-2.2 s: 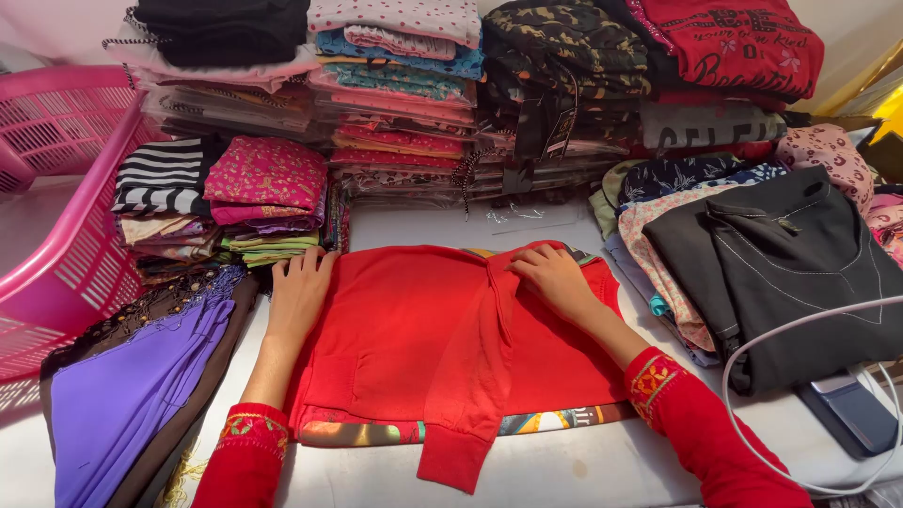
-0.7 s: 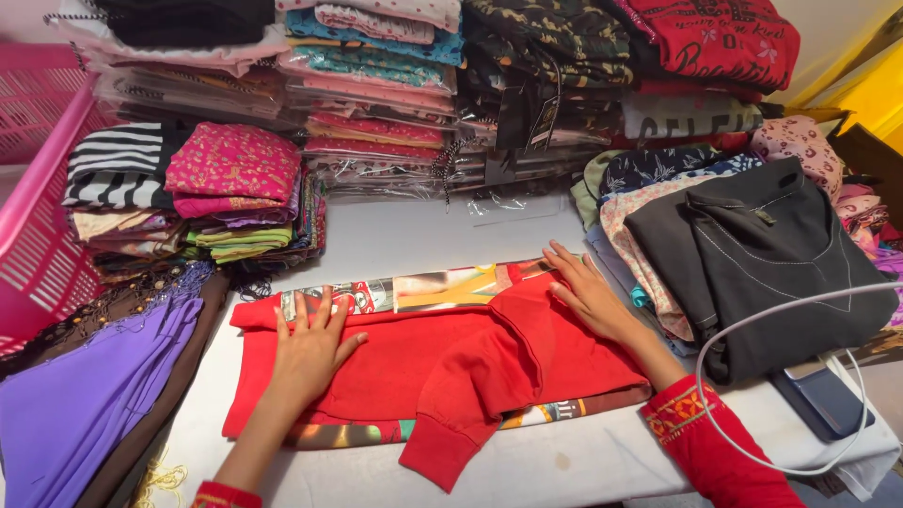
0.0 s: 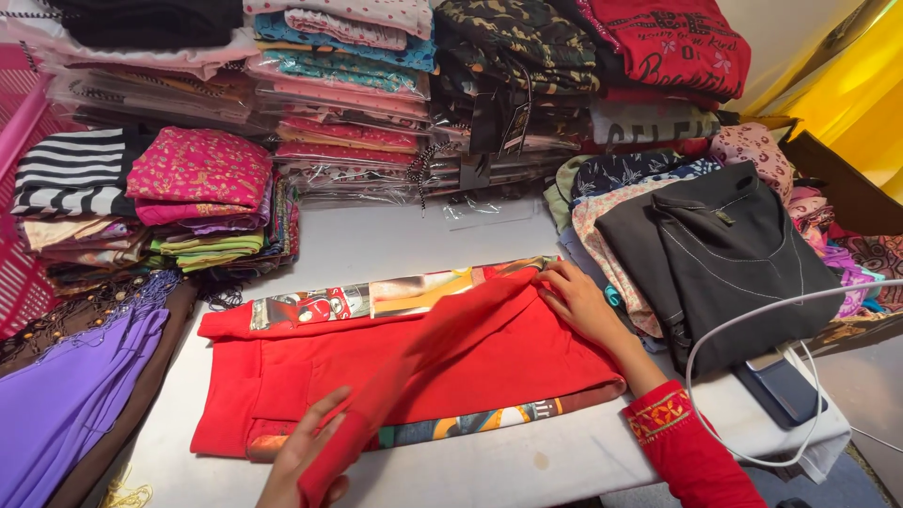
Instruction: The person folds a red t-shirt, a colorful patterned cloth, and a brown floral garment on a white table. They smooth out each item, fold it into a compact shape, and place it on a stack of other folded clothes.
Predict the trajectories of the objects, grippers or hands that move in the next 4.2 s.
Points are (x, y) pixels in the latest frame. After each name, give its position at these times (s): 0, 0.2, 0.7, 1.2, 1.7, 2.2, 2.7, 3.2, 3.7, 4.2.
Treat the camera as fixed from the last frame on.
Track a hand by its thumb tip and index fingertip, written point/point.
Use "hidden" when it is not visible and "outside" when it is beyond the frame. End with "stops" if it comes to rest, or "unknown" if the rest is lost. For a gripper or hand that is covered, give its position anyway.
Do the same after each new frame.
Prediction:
left hand: (336, 425)/(343, 397) (237, 438)/(235, 404) (332, 449)/(320, 414) (240, 344)/(228, 328) (261, 298)/(236, 257) (212, 328)/(218, 304) (199, 366)/(210, 355) (242, 356)/(234, 332) (359, 381)/(344, 321) (402, 371)/(389, 316)
right hand: (543, 295)/(540, 278) (536, 303)/(535, 279) (530, 313)/(530, 280) (530, 312)/(526, 282) (533, 283)/(530, 271) (552, 289)/(551, 278) (542, 297)/(527, 293) (479, 297)/(484, 281) (531, 341)/(525, 282) (466, 318)/(457, 269)

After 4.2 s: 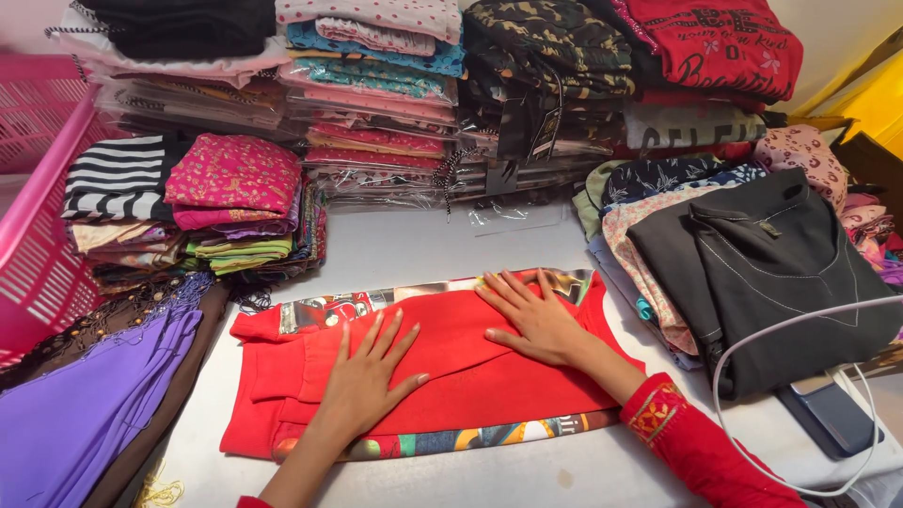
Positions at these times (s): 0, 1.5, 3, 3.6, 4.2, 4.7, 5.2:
red Las Vegas print shirt: (435, 367) (521, 349) (526, 362) (534, 354) (445, 201) (470, 344) (451, 344)
left hand: (426, 379)/(414, 323) (539, 306)/(501, 266) (513, 400)/(488, 333) (477, 336)/(452, 316) (461, 254)/(472, 208) (468, 394)/(468, 372) (434, 368)/(425, 317)
right hand: (492, 328)/(483, 278) (566, 279)/(531, 275) (535, 376)/(546, 319) (611, 330)/(610, 302) (605, 331)/(612, 303) (584, 346)/(581, 315) (471, 321)/(462, 280)

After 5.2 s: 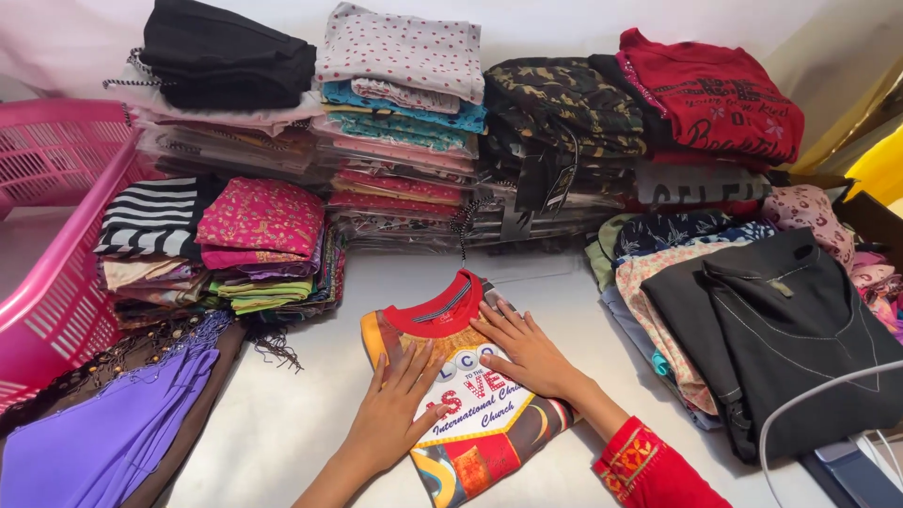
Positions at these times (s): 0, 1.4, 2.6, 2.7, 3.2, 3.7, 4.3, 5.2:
red Las Vegas print shirt: (463, 384) (482, 361) (488, 365) (487, 363) (485, 365) (482, 366) (473, 363) (468, 348)
left hand: (445, 409)/(437, 356) (406, 330)/(411, 324) (409, 338)/(412, 348) (422, 341)/(411, 335) (418, 348)/(427, 353) (437, 352)/(417, 342) (415, 349)/(416, 342) (421, 367)/(412, 347)
right hand: (482, 361)/(474, 319) (541, 302)/(536, 292) (530, 314)/(543, 326) (529, 314)/(537, 319) (526, 321)/(535, 313) (515, 328)/(528, 311) (514, 353)/(543, 303) (517, 371)/(525, 307)

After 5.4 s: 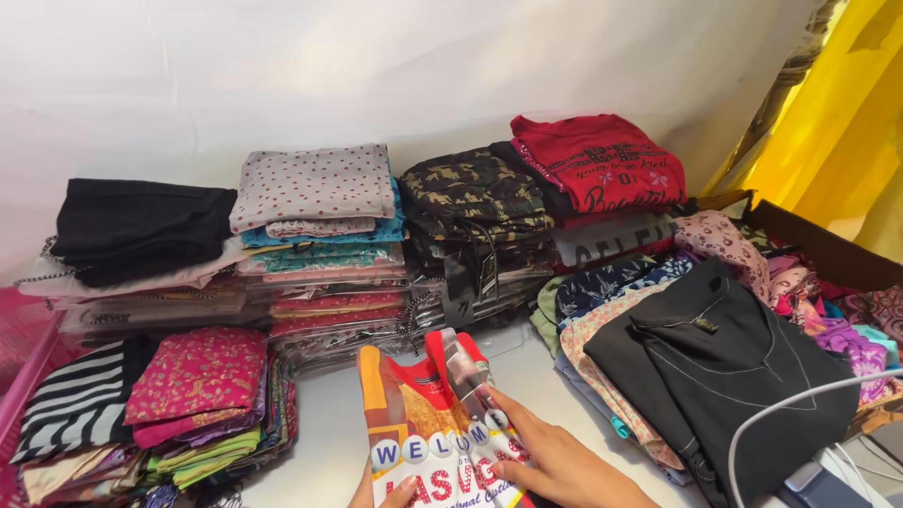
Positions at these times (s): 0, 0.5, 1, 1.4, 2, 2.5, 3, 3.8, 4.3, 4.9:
red Las Vegas print shirt: (440, 437) (598, 187) (590, 156) (585, 157) (599, 153) stops
light pink paisley cloth: (722, 243) (722, 243) (722, 243) (722, 243) (722, 243) (722, 243) (722, 243) (722, 243) (735, 234) (734, 227)
left hand: (410, 467)/(395, 434) (542, 184)/(538, 167) (571, 145)/(546, 116) (594, 183)/(561, 149) (544, 360)/(545, 331) outside outside (579, 507)/(578, 470) (577, 493)/(574, 474) (582, 498)/(580, 469)
right hand: (495, 470)/(491, 389) (639, 197)/(671, 127) (604, 146)/(615, 131) (594, 152)/(605, 139) (584, 204)/(588, 183) outside/(433, 492) (545, 452)/(533, 424) (781, 291)/(768, 276) (833, 273)/(847, 274) (837, 294)/(832, 281)

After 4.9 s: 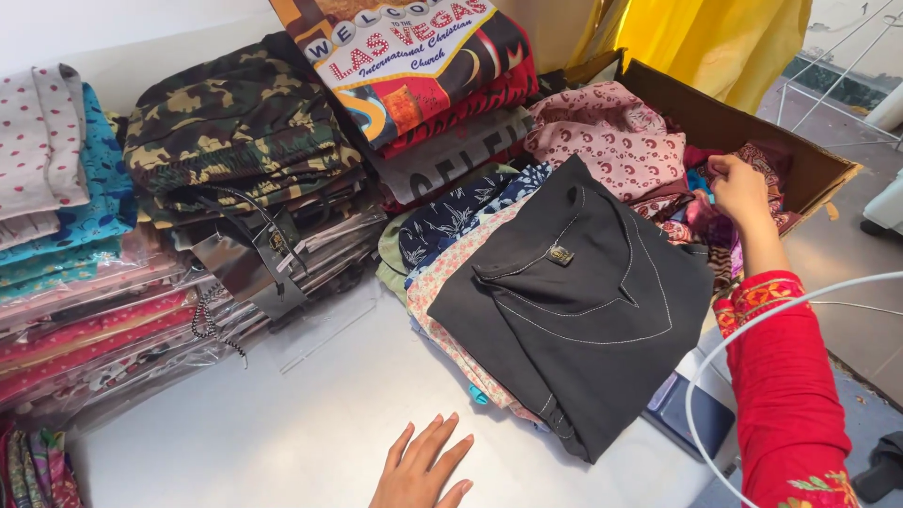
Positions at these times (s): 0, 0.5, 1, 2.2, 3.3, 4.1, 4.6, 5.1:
pink and teal tie-dye cloth: hidden (768, 119) (703, 200) (708, 140) (226, 453) (214, 473) (192, 442) (178, 488)
left hand: (470, 482)/(468, 442) (470, 487)/(468, 445) (472, 480)/(471, 440) (474, 479)/(472, 439) (239, 465)/(208, 442) outside/(191, 488) outside outside
right hand: (714, 176)/(709, 160) (807, 98)/(810, 82) (711, 203)/(718, 184) (793, 46)/(793, 70) (334, 359)/(331, 362) (300, 477)/(269, 457) (343, 392)/(326, 388) (380, 372)/(367, 374)

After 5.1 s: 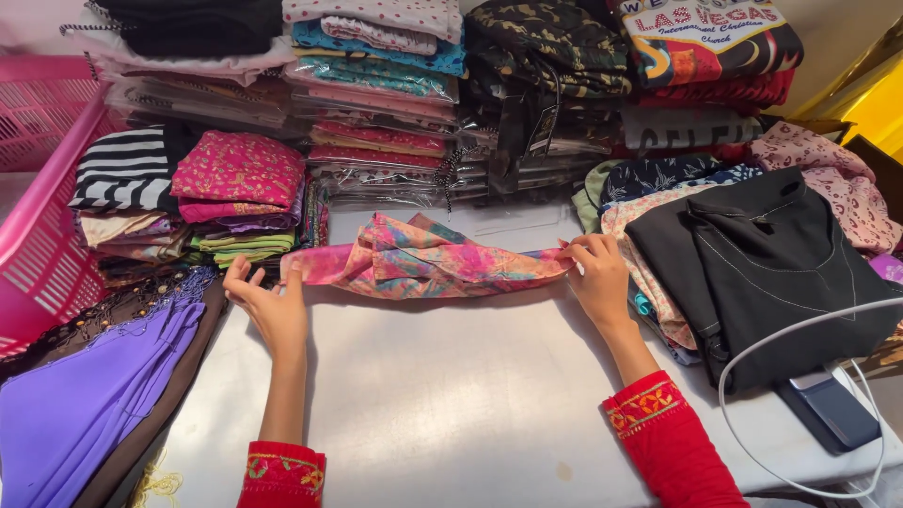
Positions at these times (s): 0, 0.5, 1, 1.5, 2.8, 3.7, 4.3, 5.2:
pink and teal tie-dye cloth: (426, 264) (425, 270) (444, 272) (422, 374) (373, 335) (413, 339) (383, 321) (411, 343)
left hand: (293, 263)/(247, 257) (395, 308)/(389, 289) (369, 293)/(359, 280) outside (300, 436)/(249, 391) (340, 434)/(315, 390) (303, 395)/(215, 368) (298, 438)/(277, 431)
right hand: (571, 261)/(565, 255) (546, 290)/(538, 278) (571, 271)/(558, 252) (604, 359)/(590, 348) (476, 288)/(468, 282) (523, 262)/(520, 236) (489, 236)/(485, 205) (519, 273)/(514, 253)

